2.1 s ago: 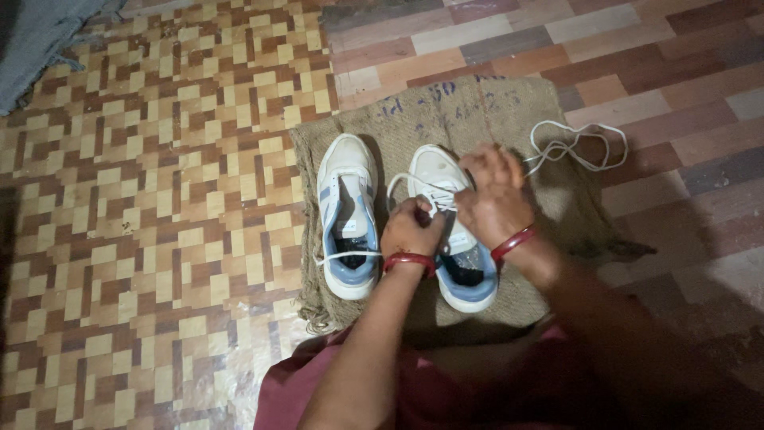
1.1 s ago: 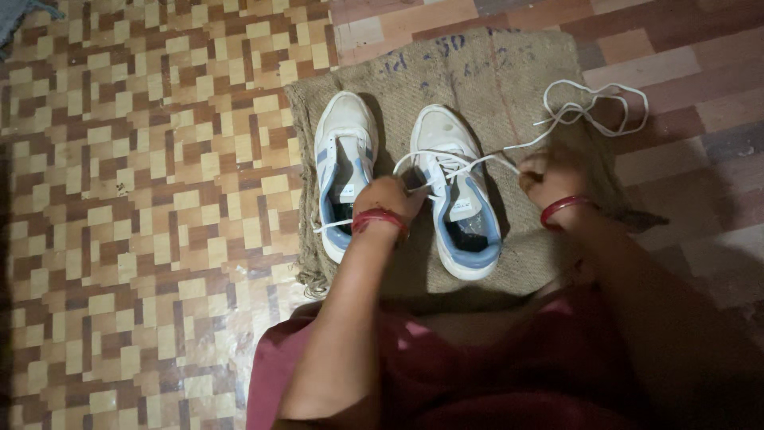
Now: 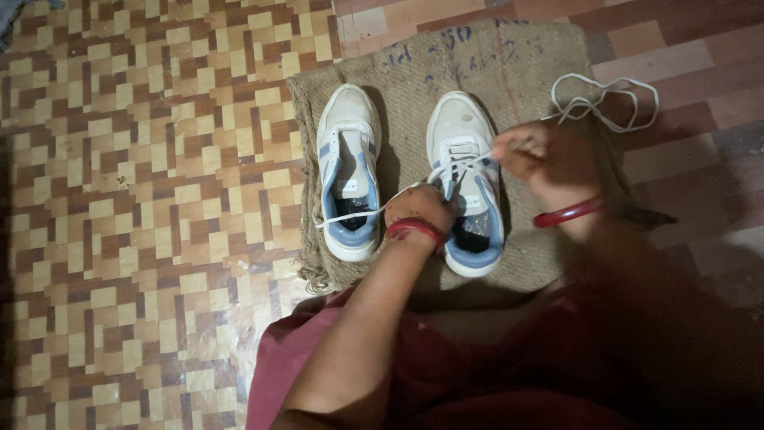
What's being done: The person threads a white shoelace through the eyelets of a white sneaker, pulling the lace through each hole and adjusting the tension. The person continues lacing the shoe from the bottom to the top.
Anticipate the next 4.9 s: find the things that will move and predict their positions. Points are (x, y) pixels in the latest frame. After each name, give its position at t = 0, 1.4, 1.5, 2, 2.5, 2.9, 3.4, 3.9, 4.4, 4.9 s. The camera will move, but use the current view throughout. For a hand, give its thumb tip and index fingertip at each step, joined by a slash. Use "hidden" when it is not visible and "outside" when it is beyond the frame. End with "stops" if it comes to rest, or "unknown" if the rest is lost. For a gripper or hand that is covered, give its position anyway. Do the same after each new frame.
white shoelace: (460, 165) (460, 166) (460, 166) (458, 167) (465, 166) (470, 171) (461, 146) (454, 149) (450, 151) (449, 152)
left hand: (459, 203)/(437, 205) (454, 188)/(418, 162) (452, 189)/(417, 161) (452, 190)/(449, 165) (448, 196)/(456, 156) (451, 205)/(456, 156) (441, 145)/(441, 139) (386, 141)/(380, 128) (470, 176)/(476, 154) (467, 177)/(462, 169)
right hand: (509, 153)/(506, 151) (479, 184)/(479, 149) (484, 184)/(485, 150) (480, 189)/(467, 166) (480, 195)/(468, 158) (477, 193)/(478, 158) (491, 161)/(490, 152) (489, 156)/(488, 146) (476, 183)/(468, 173) (479, 176)/(478, 166)

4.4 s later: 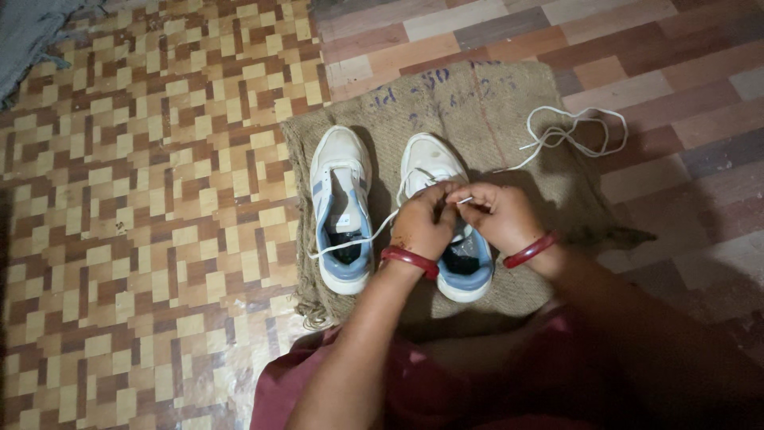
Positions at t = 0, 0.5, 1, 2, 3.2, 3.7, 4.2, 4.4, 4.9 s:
left hand: (452, 203)/(456, 183) (450, 204)/(445, 197) (449, 206)/(446, 199) (447, 207)/(442, 205) stops
right hand: (460, 209)/(451, 200) (461, 203)/(460, 193) (460, 203)/(460, 195) (469, 207)/(467, 197) (477, 201)/(471, 197) (463, 207)/(462, 201) (468, 200)/(461, 200) stops

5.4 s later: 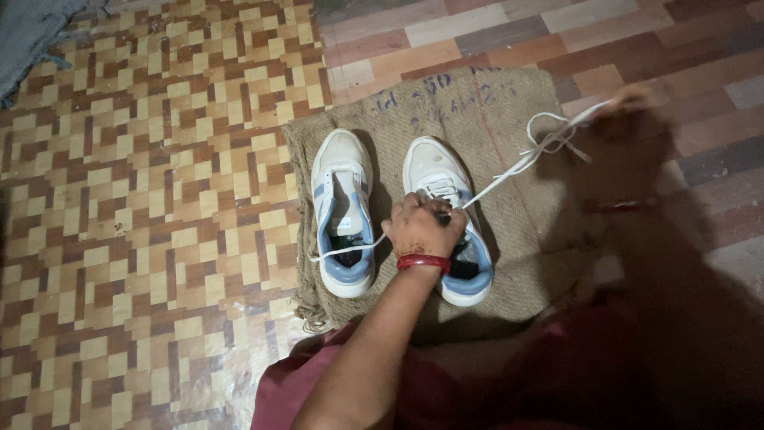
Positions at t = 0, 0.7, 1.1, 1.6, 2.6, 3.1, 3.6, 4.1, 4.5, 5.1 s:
white shoelace: (468, 203) (469, 201) (460, 201) (451, 196) (458, 200) (451, 201) stops
left hand: (459, 214)/(447, 209) (457, 217)/(446, 211) (459, 218)/(448, 211) (465, 216)/(447, 209) (457, 208)/(437, 199) (442, 213)/(420, 212) (443, 214)/(421, 214) (455, 215)/(422, 211) (453, 218)/(422, 210) (433, 209)/(421, 212)
right hand: (595, 114)/(585, 124) (535, 193)/(537, 194) (470, 210)/(458, 180) (472, 213)/(467, 204) (485, 198)/(478, 180) (468, 214)/(465, 204) (467, 213)/(465, 204) (469, 212)/(473, 205) (479, 207)/(479, 201) (474, 208)/(476, 203)

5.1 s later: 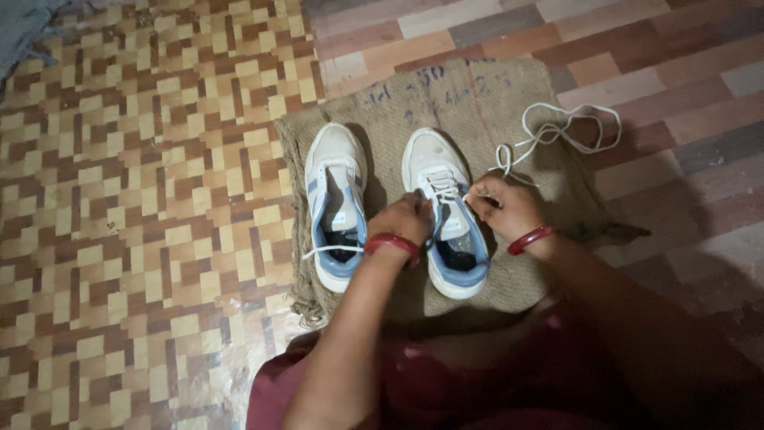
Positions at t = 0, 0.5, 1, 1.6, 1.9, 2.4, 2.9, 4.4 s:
white shoelace: (446, 192) (444, 193) (444, 193) (445, 192) (446, 191) (438, 194) (402, 194) (437, 200)
left hand: (429, 202)/(417, 206) (400, 223)/(407, 217) (445, 212)/(412, 191) (443, 206)/(413, 196) (448, 224)/(418, 202) (448, 235)/(415, 202) (441, 223)/(435, 175) (432, 247)/(412, 216)
right hand: (470, 199)/(472, 195) (494, 192)/(484, 168) (454, 216)/(465, 183) (470, 209)/(482, 185) (460, 212)/(470, 170) (464, 218)/(439, 187) (463, 215)/(443, 185) (482, 219)/(482, 199)

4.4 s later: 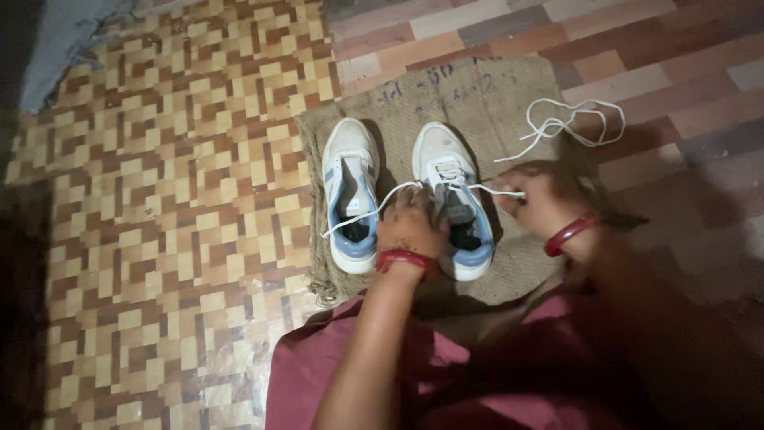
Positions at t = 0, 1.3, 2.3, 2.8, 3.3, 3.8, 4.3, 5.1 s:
left hand: (444, 223)/(425, 194) (411, 197)/(410, 196) (417, 203)/(415, 195) (444, 190)/(433, 185) (453, 200)/(438, 187) (433, 196)/(437, 193) (434, 198)/(435, 194) (444, 201)/(437, 185)
right hand: (494, 196)/(495, 177) (580, 128)/(581, 117) (684, 92)/(690, 87) (573, 117)/(546, 123) (454, 185)/(455, 174) (450, 187)/(452, 180) (449, 197)/(450, 188) (453, 193)/(452, 184)

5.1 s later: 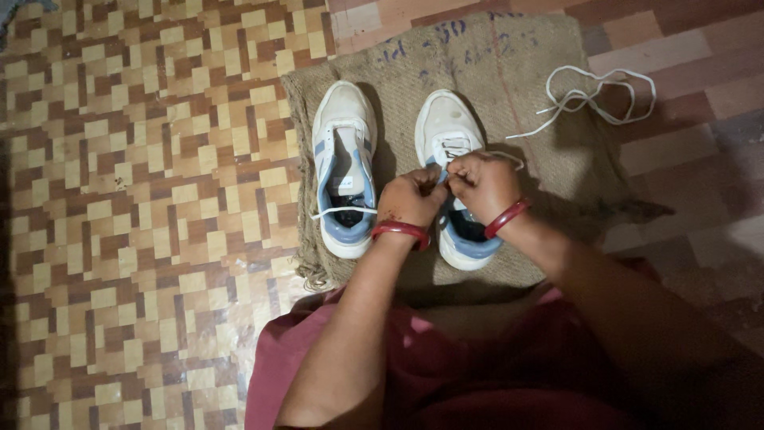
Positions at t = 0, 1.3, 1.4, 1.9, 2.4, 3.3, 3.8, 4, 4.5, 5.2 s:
white shoelace: (454, 155) (453, 164) (453, 164) (452, 169) (434, 170) (452, 164) (452, 163) (453, 165) (450, 164) (449, 149)
left hand: (443, 188)/(435, 170) (429, 175)/(430, 174) (433, 176)/(431, 173) (433, 171)/(429, 168) (345, 140)/(347, 141) (433, 178)/(438, 167) (425, 175)/(429, 169) (408, 174)/(412, 162) (369, 165)/(381, 155) (454, 197)/(467, 193)
right hand: (453, 179)/(452, 169) (459, 176)/(460, 161) (458, 177)/(461, 165) (455, 183)/(447, 170) (453, 184)/(449, 174) (467, 173)/(465, 159) (464, 187)/(471, 154) (468, 184)/(471, 155) (466, 186)/(468, 161) (472, 176)/(457, 153)

